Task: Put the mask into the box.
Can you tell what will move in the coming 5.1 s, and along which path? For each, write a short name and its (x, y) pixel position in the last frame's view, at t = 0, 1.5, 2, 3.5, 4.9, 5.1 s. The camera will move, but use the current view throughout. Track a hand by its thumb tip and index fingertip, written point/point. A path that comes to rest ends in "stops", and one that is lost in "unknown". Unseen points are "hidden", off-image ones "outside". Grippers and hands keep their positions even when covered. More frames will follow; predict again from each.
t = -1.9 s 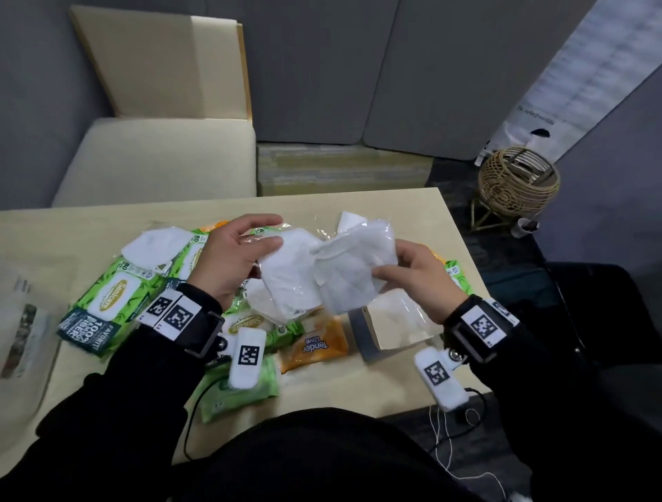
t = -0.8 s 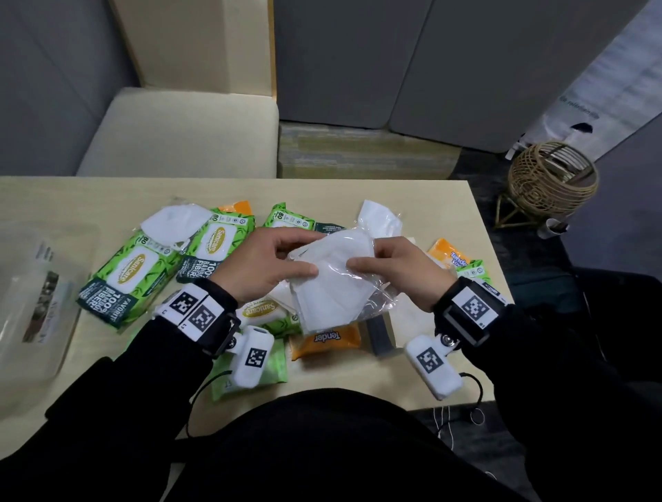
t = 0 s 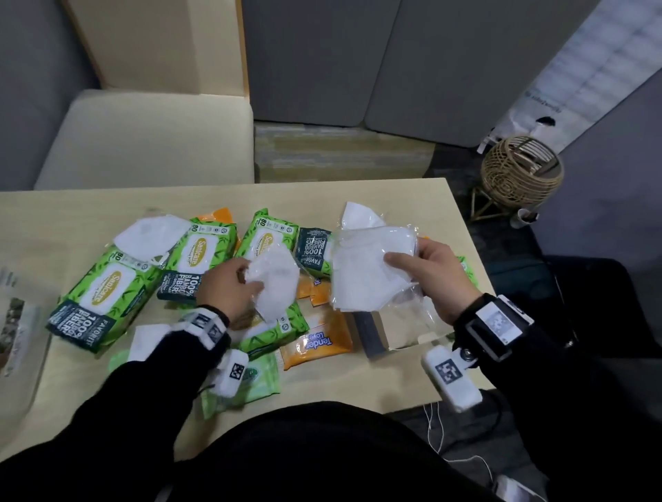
stack of wrapped white masks: (370, 268) (243, 291) (264, 288) (318, 253) (320, 256) (332, 260)
wrapped white mask: (149, 341) (149, 341) (147, 354) hidden hidden hidden
wrapped white mask: (151, 236) (151, 236) (151, 236) (151, 236) (258, 239) (273, 245)
left hand: (262, 281)/(251, 263) (148, 293)/(151, 284) (131, 349)/(143, 339) (251, 239)/(249, 220) (248, 268)/(236, 244) (274, 272)/(250, 244)
right hand: (388, 257)/(390, 258) (259, 273)/(260, 263) (280, 270)/(282, 263) (318, 256)/(331, 233) (313, 262)/(322, 241) (325, 265)/(331, 244)

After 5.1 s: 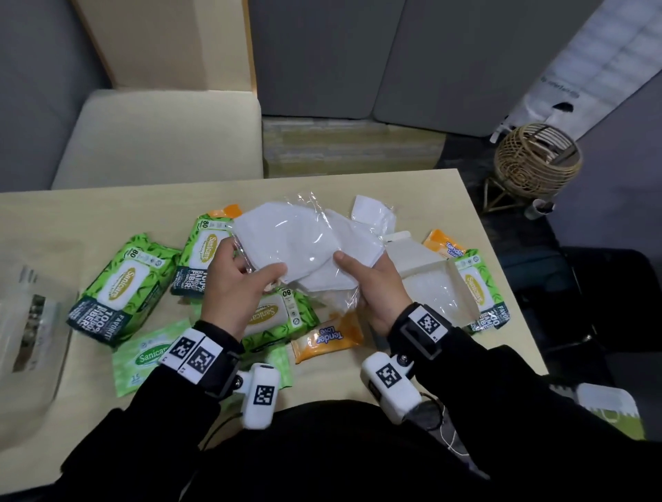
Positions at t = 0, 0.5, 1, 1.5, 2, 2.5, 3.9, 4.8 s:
stack of wrapped white masks: (341, 254) (346, 269) (317, 259) (322, 254) (406, 218) (453, 229) (421, 230) (337, 268)
wrapped white mask: (281, 240) (288, 235) (295, 259) hidden hidden hidden hidden hidden
wrapped white mask: (372, 215) (372, 215) (372, 215) (372, 215) (373, 216) (374, 216) (337, 184) (330, 266)
left hand: (283, 267)/(259, 239) (271, 247)/(271, 231) (266, 270)/(272, 263) (259, 243)/(269, 211) (352, 183)/(352, 189) (370, 219)/(348, 217) (319, 155)/(323, 167) (312, 238)/(306, 211)
right hand: (334, 259)/(340, 238) (354, 262)/(355, 244) (351, 242)/(341, 238) (334, 259)/(333, 237) (416, 218)/(417, 205) (461, 224)/(463, 220) (426, 229)/(431, 217) (355, 250)/(348, 239)

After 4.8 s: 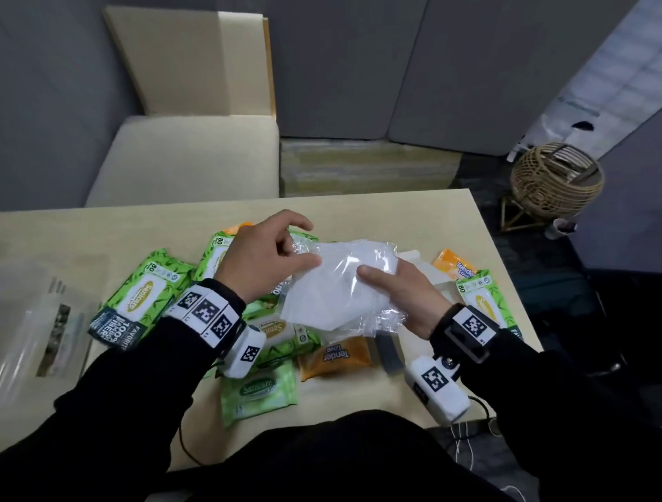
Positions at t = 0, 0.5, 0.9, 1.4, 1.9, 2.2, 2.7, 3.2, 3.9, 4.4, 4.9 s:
stack of wrapped white masks: (341, 287) (319, 270) (244, 295) (241, 295) (254, 279) (325, 235) (479, 249) (448, 308) (433, 320) (421, 322) (415, 330)
left hand: (317, 257)/(312, 231) (318, 299)/(290, 236) (265, 324)/(237, 277) (269, 325)/(238, 290) (280, 312)/(258, 282) (327, 267)/(323, 235) (420, 259)/(408, 242) (392, 326)/(392, 309) (377, 341)/(385, 309) (384, 341)/(387, 307) (386, 339)/(387, 302)
right hand: (359, 269)/(354, 258) (333, 286)/(337, 249) (274, 321)/(281, 282) (269, 327)/(284, 285) (271, 301)/(288, 265) (335, 249)/(349, 220) (470, 249)/(475, 226) (443, 298)/(462, 285) (435, 304)/(450, 292) (422, 308)/(440, 298) (409, 321)/(416, 310)

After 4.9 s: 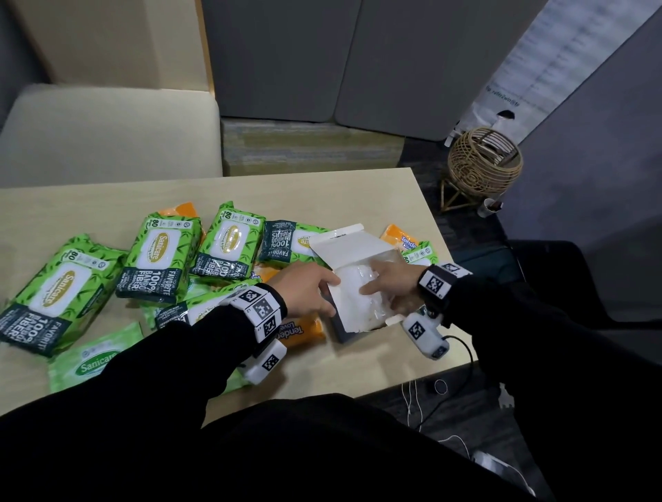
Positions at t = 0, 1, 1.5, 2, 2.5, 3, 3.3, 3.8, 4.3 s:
left hand: (337, 310)/(337, 275) (334, 305)/(361, 292) (319, 303)/(346, 286) (317, 309)/(340, 288) (311, 312)/(337, 292) (309, 292)/(320, 284) (314, 295)/(324, 287) (319, 285)/(320, 275) (341, 294)/(299, 256)
right hand: (359, 291)/(365, 282) (359, 297)/(384, 262) (354, 302)/(376, 269) (364, 287)/(368, 266) (401, 262)/(391, 260) (359, 285)/(379, 261) (357, 298)/(376, 261) (393, 254)/(404, 241) (393, 281)/(391, 253)

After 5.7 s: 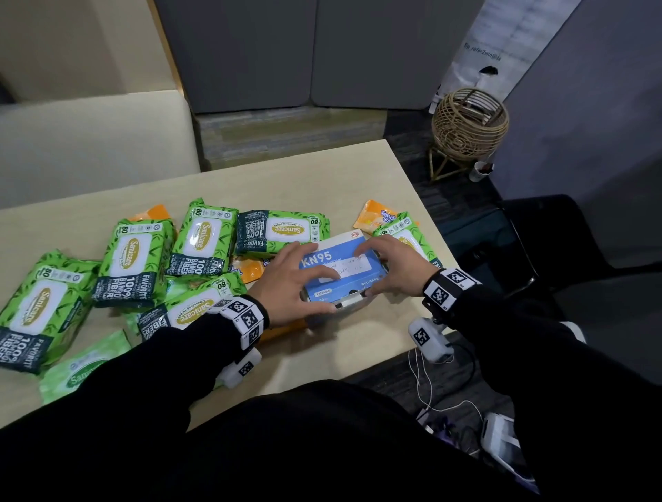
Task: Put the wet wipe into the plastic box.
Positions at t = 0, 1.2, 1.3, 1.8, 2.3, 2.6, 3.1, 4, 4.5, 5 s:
left hand: (332, 309)/(334, 275) (331, 285)/(332, 260) (329, 294)/(333, 267) (340, 300)/(331, 269) (347, 297)/(334, 261) (346, 296)/(335, 257) (349, 297)/(331, 254) (340, 302)/(328, 250) (335, 305)/(327, 249) (343, 312)/(325, 247)
right hand: (367, 296)/(358, 256) (367, 288)/(360, 277) (366, 287)/(360, 281) (373, 288)/(370, 276) (372, 282)/(380, 255) (369, 287)/(374, 253) (351, 298)/(350, 242) stops

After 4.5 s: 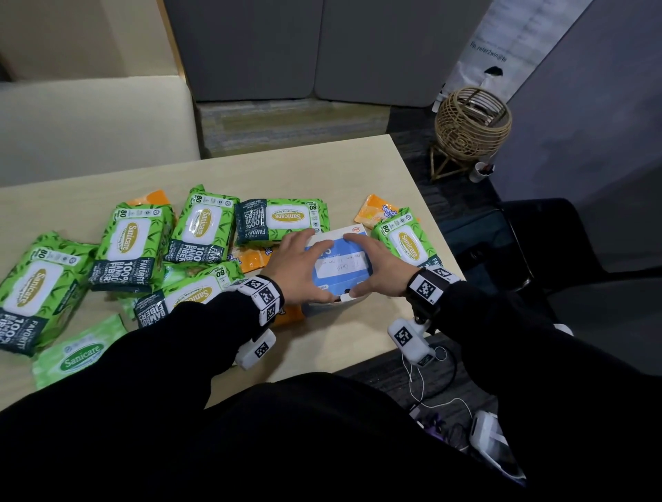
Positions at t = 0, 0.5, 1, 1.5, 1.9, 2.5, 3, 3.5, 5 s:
blue and white KN95 mask box: (339, 269) (339, 269) (343, 267) (300, 231) (91, 164) outside outside outside outside
left hand: (334, 297)/(327, 241) (342, 304)/(326, 239) (347, 296)/(325, 237) (300, 242)/(284, 187) (125, 174)/(68, 129) outside outside outside outside
right hand: (353, 294)/(348, 237) (350, 290)/(346, 236) (348, 293)/(359, 228) (329, 248)/(329, 181) (171, 152)/(200, 147) outside outside outside (130, 225)/(160, 193)

